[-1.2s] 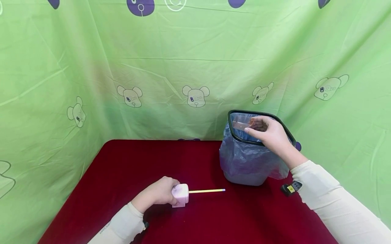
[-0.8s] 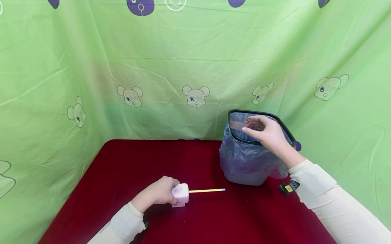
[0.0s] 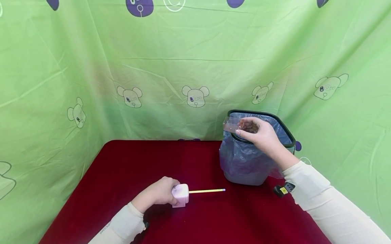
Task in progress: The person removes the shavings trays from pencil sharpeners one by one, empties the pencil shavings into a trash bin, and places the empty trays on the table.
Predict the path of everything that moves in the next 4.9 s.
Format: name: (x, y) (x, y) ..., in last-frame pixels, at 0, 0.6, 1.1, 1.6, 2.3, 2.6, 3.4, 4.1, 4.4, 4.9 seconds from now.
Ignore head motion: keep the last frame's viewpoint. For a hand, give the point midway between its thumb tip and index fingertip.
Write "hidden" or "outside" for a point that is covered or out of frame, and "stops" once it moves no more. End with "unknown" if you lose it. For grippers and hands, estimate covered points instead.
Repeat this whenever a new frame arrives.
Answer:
clear plastic shavings tray: (233, 125) (228, 127) (223, 128) (220, 131) (216, 136) (215, 138) (213, 146) (212, 152) (211, 154) (210, 158)
right hand: (242, 127) (237, 128) (233, 130) (229, 132) (226, 138) (226, 140) (223, 147) (222, 154) (221, 156) (221, 160)

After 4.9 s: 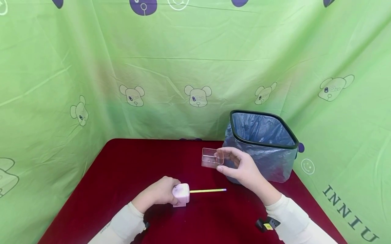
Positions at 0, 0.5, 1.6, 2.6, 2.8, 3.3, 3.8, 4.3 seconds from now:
clear plastic shavings tray: (212, 158) (211, 162) (210, 170) (209, 176) (208, 178) (206, 181) (204, 186) (204, 189)
right hand: (223, 161) (222, 164) (220, 172) (219, 179) (218, 180) (215, 183) (214, 188) (213, 191)

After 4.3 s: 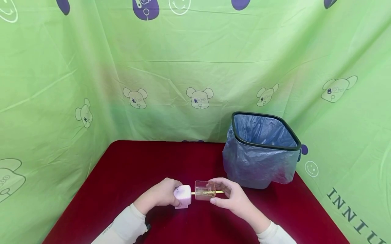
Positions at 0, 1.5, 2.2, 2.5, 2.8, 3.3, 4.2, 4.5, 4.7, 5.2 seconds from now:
clear plastic shavings tray: (205, 190) (203, 198) (202, 200) (201, 201) (201, 202) (200, 205) (199, 211) stops
right hand: (215, 192) (212, 199) (211, 202) (210, 202) (210, 204) (209, 206) (208, 211) (208, 213) stops

